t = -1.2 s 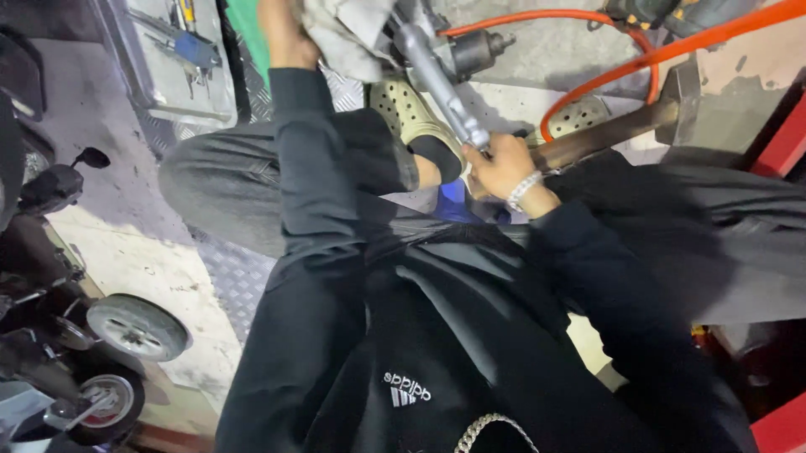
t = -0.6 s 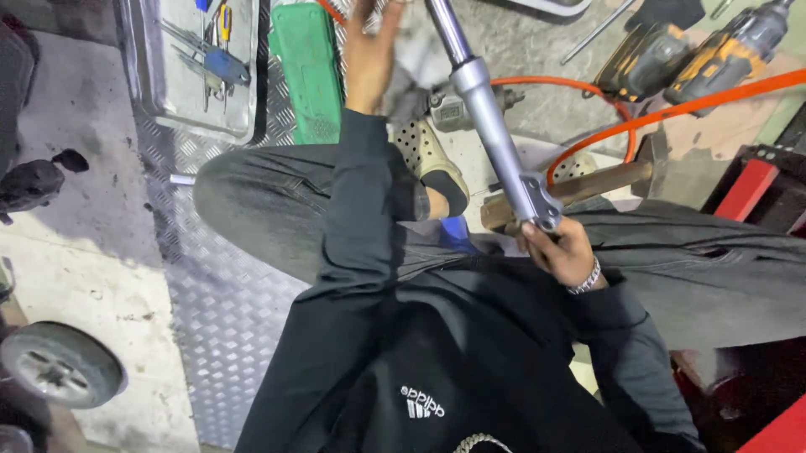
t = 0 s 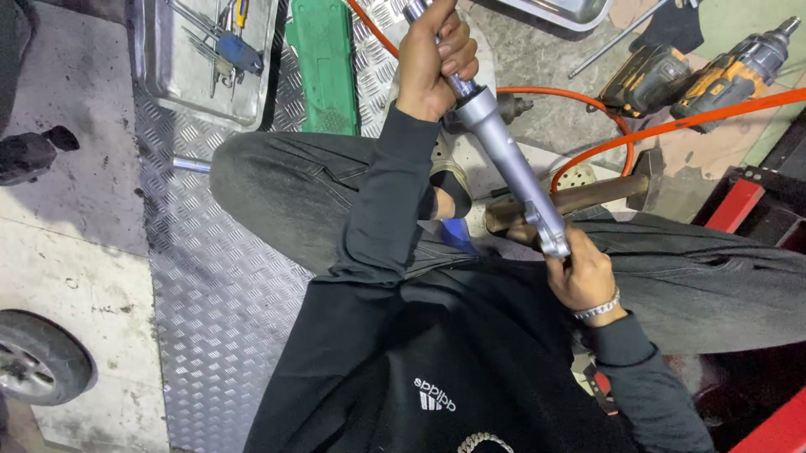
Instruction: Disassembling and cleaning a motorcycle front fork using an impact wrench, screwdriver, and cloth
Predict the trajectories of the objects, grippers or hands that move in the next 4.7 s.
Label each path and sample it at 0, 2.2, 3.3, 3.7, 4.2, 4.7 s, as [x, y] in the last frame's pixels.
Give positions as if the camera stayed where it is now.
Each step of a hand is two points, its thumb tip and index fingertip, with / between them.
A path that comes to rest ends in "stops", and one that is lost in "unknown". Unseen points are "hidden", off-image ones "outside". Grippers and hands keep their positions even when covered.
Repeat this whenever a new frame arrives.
silver motorcycle fork leg: [481, 116] [404, 90] [407, 109] [417, 119] [421, 116] [417, 111]
long hex bit socket: hidden [605, 246] [563, 268] [587, 275] [597, 274] [600, 265]
left hand: outside/[442, 35] outside/[328, 31] outside/[343, 37] [340, 19]/[354, 62] stops
right hand: [551, 248]/[561, 229] [613, 255]/[591, 273] [557, 270]/[556, 262] [585, 273]/[561, 292] [596, 272]/[578, 289] [604, 261]/[575, 283]

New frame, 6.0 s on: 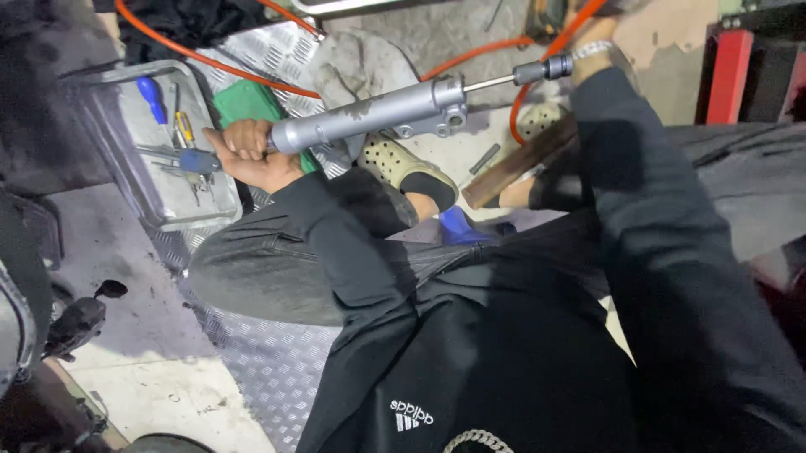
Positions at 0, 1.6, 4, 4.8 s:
silver motorcycle fork leg: [312, 130] [322, 130] [358, 120] [356, 121]
long hex bit socket: [524, 76] [511, 209] [517, 198] [533, 194]
orange and black cordless impact wrench: hidden [680, 277] [656, 272] [671, 264]
left hand: [205, 134]/[234, 157] [235, 78]/[253, 112] [316, 72]/[318, 97] [307, 76]/[309, 101]

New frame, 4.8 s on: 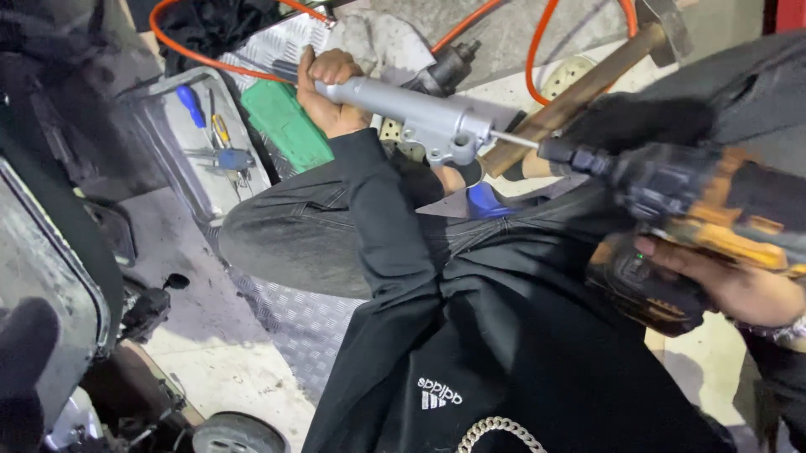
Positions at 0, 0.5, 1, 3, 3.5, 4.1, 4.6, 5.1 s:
silver motorcycle fork leg: [359, 93] [356, 98] [346, 98] [377, 103] [398, 101] [422, 103] stops
long hex bit socket: [549, 150] [538, 157] [535, 140] hidden hidden hidden hidden hidden
orange and black cordless impact wrench: [705, 208] [704, 211] [708, 215] [520, 39] stops
left hand: [307, 53]/[312, 77] [303, 56]/[307, 80] [291, 62]/[298, 82] [326, 53]/[341, 73] [352, 66]/[361, 77] [400, 63]/[403, 77] [407, 63]/[408, 76] [398, 58]/[404, 74]
right hand: [654, 253]/[659, 266] [660, 266]/[628, 244] [645, 244]/[650, 205] [756, 174]/[727, 180] [436, 164]/[443, 91] [436, 152]/[437, 109] [430, 155]/[435, 107] [473, 178]/[481, 133]

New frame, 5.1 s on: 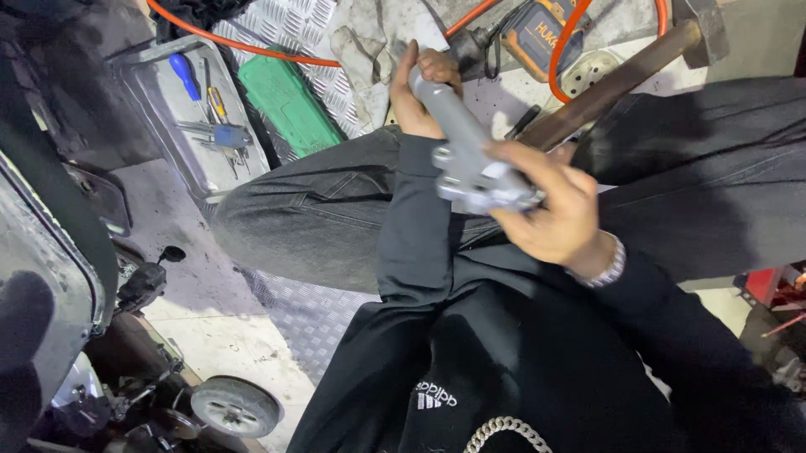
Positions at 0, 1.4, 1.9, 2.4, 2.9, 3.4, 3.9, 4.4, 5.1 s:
silver motorcycle fork leg: [441, 103] [369, 98] [377, 105] [371, 94] [348, 76] [350, 67] [339, 66] [343, 62] [346, 69]
long hex bit socket: hidden [559, 138] [476, 175] [479, 176] [477, 200] [484, 211] [494, 185] stops
left hand: [411, 45]/[417, 63] [335, 58]/[346, 74] [352, 64]/[352, 87] [353, 60]/[354, 74] [345, 67]/[347, 67] [373, 66]/[367, 58] [377, 65]/[366, 59] [378, 66]/[367, 61] [369, 62]/[360, 60]
right hand: [482, 194]/[495, 149] [564, 137]/[585, 139] [469, 183]/[500, 173] [466, 178]/[485, 155] [462, 209]/[464, 210] [486, 191]/[462, 214] [483, 186]/[480, 183] [485, 194]/[488, 180] [482, 193]/[479, 171]

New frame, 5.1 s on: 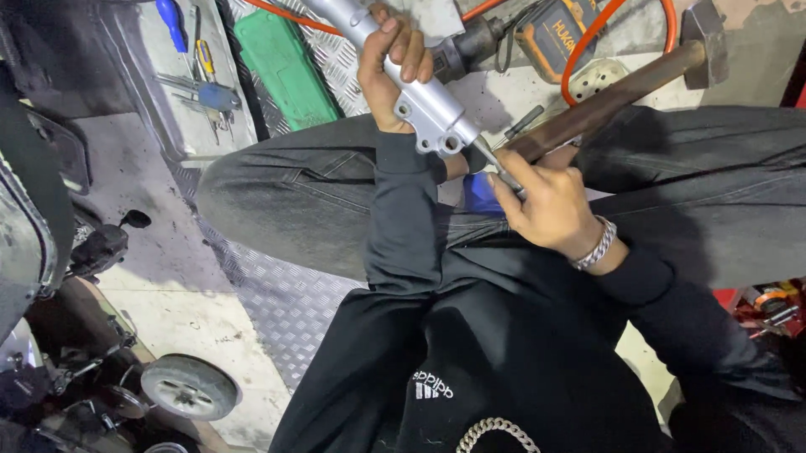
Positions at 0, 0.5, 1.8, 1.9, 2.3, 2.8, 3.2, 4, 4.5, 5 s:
silver motorcycle fork leg: [368, 33] [365, 35] [391, 46] [394, 47] [397, 71] [400, 81] [407, 86] [421, 90] [401, 33] [403, 22]
long hex bit socket: [504, 175] [501, 178] [493, 164] [494, 166] [476, 161] [440, 136] [505, 177] [503, 197] [512, 187] [514, 199]
left hand: [393, 29]/[384, 25] [391, 32]/[384, 27] [392, 33]/[389, 37] [391, 31]/[387, 39] [382, 30]/[378, 52] [387, 30]/[384, 55] [382, 27]/[382, 55] [402, 36]/[395, 57] [434, 39]/[422, 28] [435, 34]/[428, 27]
right hand: [493, 182]/[491, 160] [494, 188]/[502, 177] [495, 185]/[505, 175] [499, 184]/[506, 179] [471, 235]/[476, 205] [480, 226]/[470, 187] [553, 158]/[486, 186] [496, 209]/[510, 190] [507, 193]/[510, 204] [516, 184]/[518, 214]

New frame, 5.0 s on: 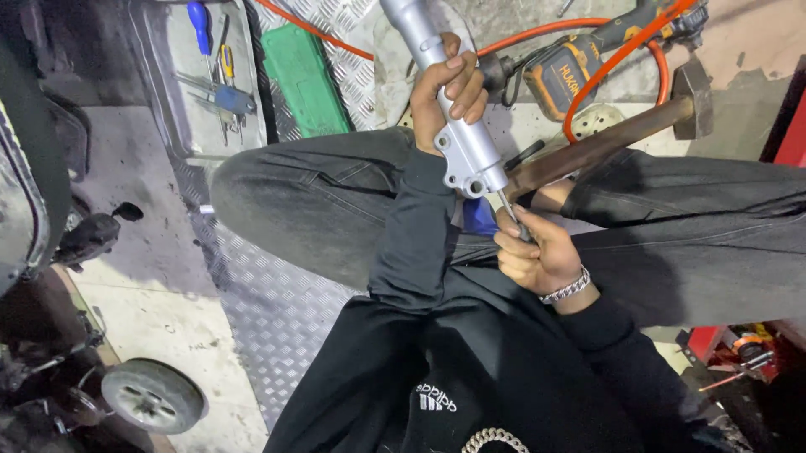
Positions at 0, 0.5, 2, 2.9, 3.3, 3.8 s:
silver motorcycle fork leg: [428, 50] [393, 95] [407, 106] [418, 106] stops
long hex bit socket: [516, 223] [503, 218] [497, 221] [505, 218] [506, 204] [507, 216]
left hand: [457, 64]/[451, 58] [363, 54]/[366, 70] [379, 66]/[379, 84] [408, 69]/[401, 89] [416, 68]/[412, 84] [419, 70]/[411, 85]
right hand: [519, 209]/[519, 237] [489, 217]/[485, 210] [496, 205]/[478, 226] [503, 210]/[486, 222] [500, 209]/[501, 185] [496, 216]/[495, 207]

